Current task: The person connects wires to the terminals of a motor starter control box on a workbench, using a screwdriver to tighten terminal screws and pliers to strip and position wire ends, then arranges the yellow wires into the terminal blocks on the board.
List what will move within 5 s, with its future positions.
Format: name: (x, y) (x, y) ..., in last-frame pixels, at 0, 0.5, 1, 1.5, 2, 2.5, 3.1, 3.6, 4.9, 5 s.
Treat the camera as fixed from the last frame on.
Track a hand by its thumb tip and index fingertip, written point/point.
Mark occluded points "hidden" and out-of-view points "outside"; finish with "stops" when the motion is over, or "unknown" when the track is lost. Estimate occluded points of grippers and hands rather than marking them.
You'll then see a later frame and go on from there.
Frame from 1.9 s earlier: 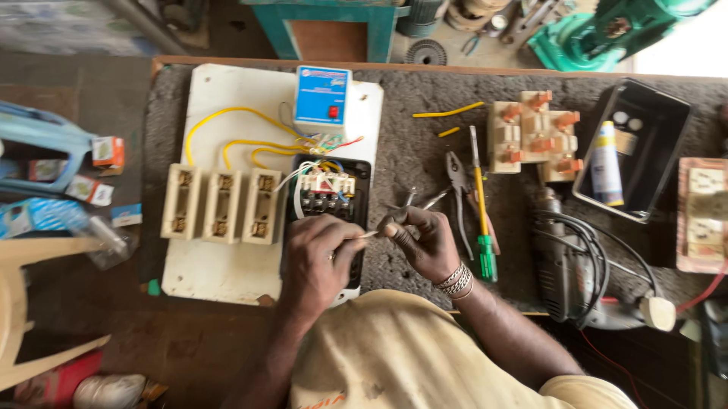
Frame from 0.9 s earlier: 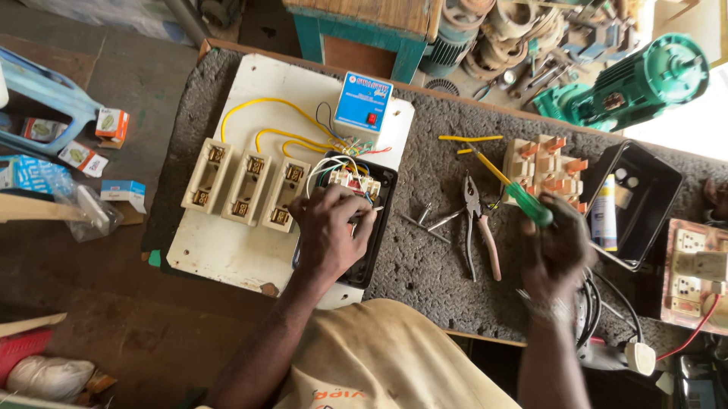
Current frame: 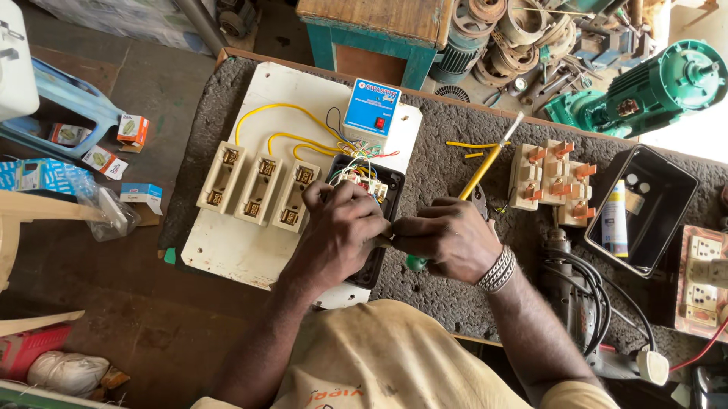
green-handled screwdriver with yellow shaft: (469, 189) (478, 194) (475, 197) (475, 200) (470, 198) (431, 188) (411, 156) (416, 174) (411, 180) (412, 182)
left hand: (378, 237)/(385, 229) (371, 218)/(374, 212) (377, 209)/(372, 208) stops
right hand: (420, 258)/(397, 245) (471, 203)/(489, 178) (482, 210)/(550, 199) (493, 217)/(564, 204) (494, 209)/(550, 191) (424, 205)/(472, 158) (484, 116)/(452, 102) (445, 195)/(437, 166) (424, 218)/(429, 182) (415, 212)/(427, 188)

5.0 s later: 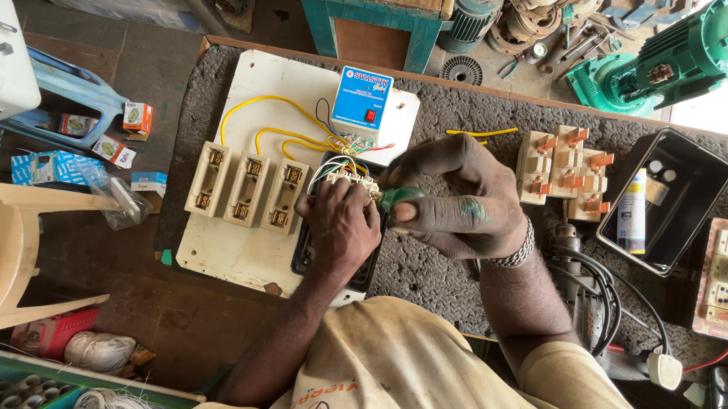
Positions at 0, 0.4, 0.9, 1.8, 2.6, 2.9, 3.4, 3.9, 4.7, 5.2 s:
green-handled screwdriver with yellow shaft: (392, 198) (395, 208) (405, 200) (397, 195) (371, 195) (371, 204) (372, 206) (490, 178) hidden hidden
thin white wire: (328, 166) (325, 164) (324, 164) (325, 163) (323, 165) (322, 165) (324, 160) (327, 155) (391, 187) (389, 175)
left hand: (371, 202)/(364, 202) (368, 204)/(360, 194) (366, 201)/(360, 205) (368, 195)/(360, 203) (371, 195)/(361, 201) (373, 193)/(361, 199) (375, 191)/(365, 194) (364, 197)/(360, 194) (342, 150)/(347, 142) (366, 157)/(369, 133)
right hand: (391, 238)/(401, 216) (402, 228)/(399, 232) (410, 218)/(398, 207) (389, 215)/(413, 172) (379, 191)/(381, 168) (412, 206)/(375, 178) (411, 189)/(393, 171) (496, 166)/(495, 128) (407, 145)/(400, 133) (405, 178)/(405, 153)

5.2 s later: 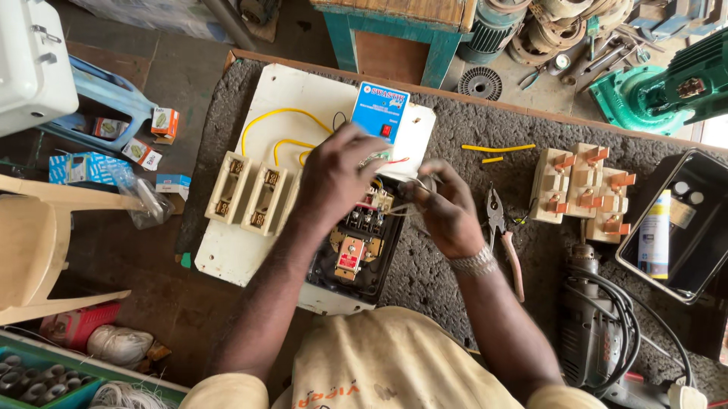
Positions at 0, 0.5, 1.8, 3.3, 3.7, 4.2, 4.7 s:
thin white wire: (404, 191) (403, 207) (398, 225) (390, 214) (389, 220) (392, 227) (392, 227)
left hand: (382, 173)/(385, 150) (390, 185)/(394, 180) (379, 179)/(368, 186) (337, 214)/(358, 204) (381, 243)/(381, 223) (355, 254)/(352, 236) (362, 254)/(350, 233)
right hand: (419, 194)/(421, 169) (422, 222)/(423, 213) (404, 244)/(409, 218) (410, 246)/(407, 227) (396, 231)/(400, 224) (415, 234)/(416, 228) (415, 244)/(414, 237)

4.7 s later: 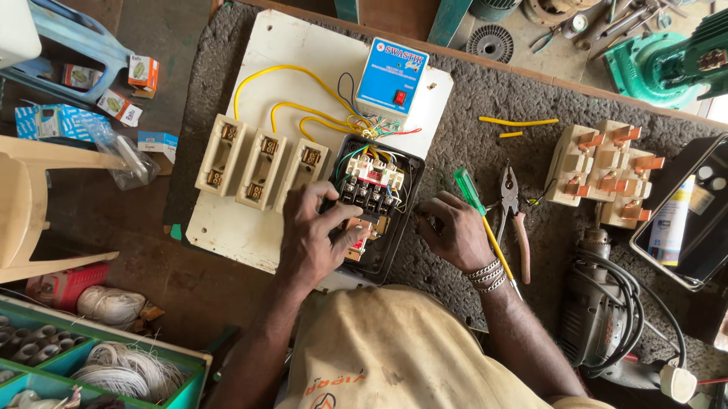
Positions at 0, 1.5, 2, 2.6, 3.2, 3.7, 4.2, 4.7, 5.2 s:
short dark gray wire: (541, 195) (541, 195) (541, 195) (541, 195) (541, 195) (541, 195) (539, 183) (536, 169) (519, 154)
long looped yellow wire: (281, 67) (281, 67) (269, 72) (267, 89) (276, 98) (285, 89) stops
left hand: (367, 230)/(355, 208) (370, 123)/(375, 125) (326, 93)/(332, 67) (319, 138)/(327, 111) (315, 124)/(316, 96) (299, 175)/(303, 164) (478, 233)/(489, 222) (571, 162)/(556, 153) (557, 134)/(549, 130)
right hand: (421, 220)/(421, 212) (428, 234)/(430, 230) (429, 225)/(433, 224) (389, 162)/(392, 151) (443, 225)/(449, 212) (502, 215)/(527, 215) (538, 187)/(544, 182) (541, 194)/(558, 170) (504, 175)/(514, 160)

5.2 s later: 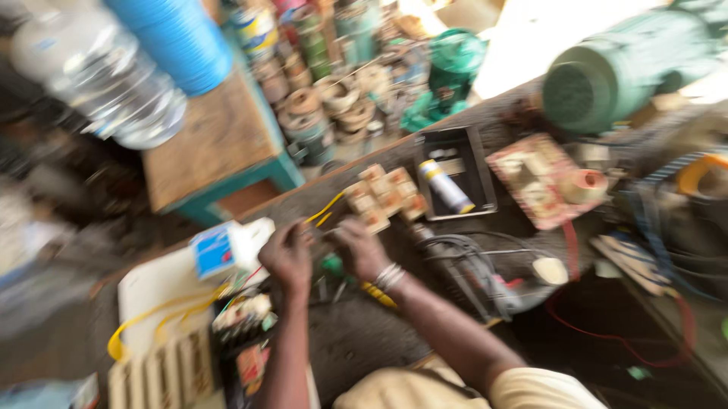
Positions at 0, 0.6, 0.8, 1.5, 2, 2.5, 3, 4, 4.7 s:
short dark gray wire: (317, 232) (300, 270) (294, 284) (255, 336) (293, 301) (301, 300) (319, 290) (337, 257) (340, 259)
loose yellow wire piece: (325, 208) (325, 208) (325, 208) (305, 226) (394, 244) stops
left hand: (302, 211)/(303, 211) (289, 224)/(287, 222) (233, 254)/(236, 258) (187, 335)/(194, 328) (259, 290)/(263, 292) (271, 283)/(257, 282) (310, 294)/(315, 289) (328, 263)/(324, 255) (333, 264)/(327, 271)
right hand: (328, 248)/(322, 236) (328, 286)/(323, 280) (319, 303)/(324, 313) (302, 227)/(304, 221) (345, 313)/(337, 301) (342, 305)/(343, 301) (390, 282)/(383, 269) (392, 329)/(359, 289) (370, 291)/(370, 296)

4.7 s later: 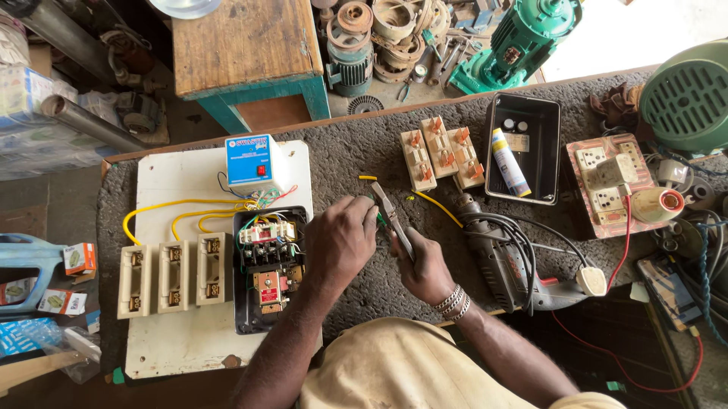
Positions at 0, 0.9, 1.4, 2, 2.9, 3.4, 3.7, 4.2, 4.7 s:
pliers with pinkish handles: (394, 222) (401, 213) (398, 220) (400, 224) (400, 226) (406, 226) (406, 225) (410, 214) (376, 238)
short dark gray wire: (377, 204) (381, 201) (385, 199) (384, 202) (387, 205) (395, 209) (392, 209) (331, 213) (330, 207)
left hand: (377, 209)/(368, 215) (392, 199)/(379, 210) (382, 207)/(382, 208) (382, 206)/(380, 204) (388, 209)/(383, 207) (394, 214)/(388, 211) (392, 213)/(385, 209) (267, 173)/(294, 182) (243, 183)/(268, 185)
right hand: (399, 246)/(399, 250) (402, 268)/(395, 256) (412, 279)/(384, 253) (408, 279)/(388, 254) (417, 284)/(390, 255) (413, 286)/(401, 272) (414, 268)/(398, 262) (418, 280)/(394, 231) (402, 300)/(365, 262)

